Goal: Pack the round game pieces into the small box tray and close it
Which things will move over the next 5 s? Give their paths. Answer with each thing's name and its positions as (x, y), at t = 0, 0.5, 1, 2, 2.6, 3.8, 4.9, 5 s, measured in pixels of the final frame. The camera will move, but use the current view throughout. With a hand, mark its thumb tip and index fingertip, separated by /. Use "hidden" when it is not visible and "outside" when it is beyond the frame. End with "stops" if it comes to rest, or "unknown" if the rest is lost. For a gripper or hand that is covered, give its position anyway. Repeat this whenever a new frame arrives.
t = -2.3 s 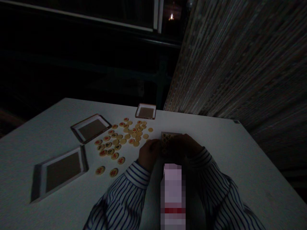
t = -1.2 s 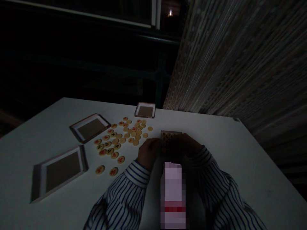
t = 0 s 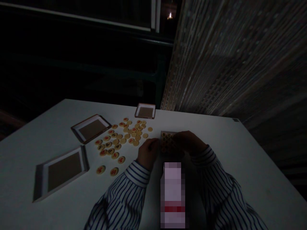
round wooden game piece with red character: (115, 155) (115, 155) (115, 155) (115, 156) (115, 157) (139, 147) hidden hidden
left hand: (158, 143)/(159, 140) (155, 143)/(156, 140) (146, 149)/(148, 146) (113, 159)/(115, 154) (113, 157)/(116, 154) (143, 150)/(138, 144) (162, 142)/(161, 139) (161, 142)/(161, 139)
right hand: (176, 141)/(175, 141) (176, 140)/(174, 139) (170, 141)/(171, 141) (148, 150)/(150, 151) (149, 150)/(151, 152) (168, 146)/(169, 148) (173, 145)/(173, 146) (171, 145)/(171, 145)

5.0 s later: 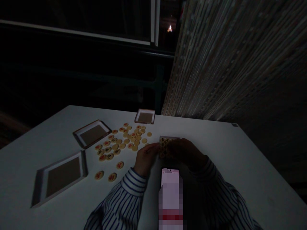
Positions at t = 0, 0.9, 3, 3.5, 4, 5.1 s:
right hand: (170, 151)/(170, 151) (165, 153)/(164, 149) (175, 150)/(176, 151) unknown

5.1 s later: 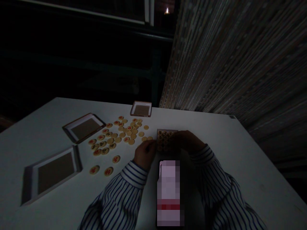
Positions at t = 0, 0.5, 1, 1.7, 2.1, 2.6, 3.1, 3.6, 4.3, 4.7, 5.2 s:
left hand: (155, 144)/(156, 142) (156, 147)/(157, 143) (157, 149)/(159, 145) (158, 150)/(159, 146) stops

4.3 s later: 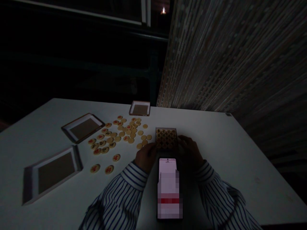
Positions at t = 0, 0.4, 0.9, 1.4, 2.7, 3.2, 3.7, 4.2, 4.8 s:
left hand: (156, 149)/(158, 145) (156, 148)/(158, 145) (156, 148)/(158, 145) (156, 149)/(158, 145) (156, 149)/(158, 145) (156, 149)/(158, 145) (154, 154)/(155, 152) (127, 174)/(132, 170) (109, 179)/(114, 173)
right hand: (176, 148)/(176, 141) (172, 148)/(172, 144) (171, 148)/(172, 144) (176, 151)/(176, 142) (176, 149)/(173, 142) (176, 149)/(174, 142) (181, 147)/(181, 144) (173, 149)/(172, 148) (151, 150)/(151, 148)

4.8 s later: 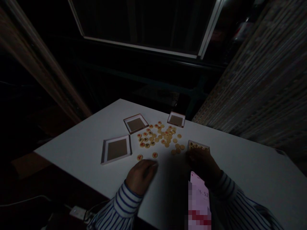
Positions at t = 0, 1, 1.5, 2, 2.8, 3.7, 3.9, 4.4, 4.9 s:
round wooden game piece with red character: (146, 134) (146, 134) hidden hidden (147, 134) (162, 141) hidden hidden hidden
round wooden game piece with red character: hidden hidden hidden hidden hidden (154, 142) (160, 146) (174, 150) (181, 150)
left hand: (155, 168)/(157, 164) (138, 142)/(140, 141) (137, 138)/(140, 137) (136, 138)/(140, 136) (139, 135)/(138, 132) (154, 142)/(155, 138) (161, 145)/(160, 141) (175, 148)/(174, 146) (183, 149)/(180, 147)
right hand: (188, 158)/(186, 156) (158, 139)/(158, 140) (146, 134)/(146, 134) (144, 135)/(145, 134) (146, 136)/(146, 134) (163, 143)/(160, 138) (171, 144)/(169, 140) (194, 149)/(190, 146) (211, 152)/(208, 148)

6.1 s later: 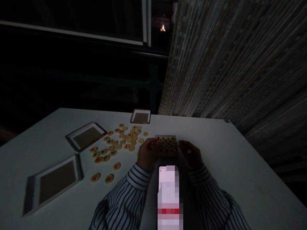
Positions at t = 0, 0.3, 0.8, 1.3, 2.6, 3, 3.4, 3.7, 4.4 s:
right hand: (182, 146)/(179, 143) (180, 147)/(178, 143) (174, 144)/(171, 141) (165, 147)/(162, 146) (165, 149)/(163, 145) (174, 146)/(171, 144) (179, 147)/(175, 144) (177, 148)/(175, 146) (176, 149)/(175, 147)

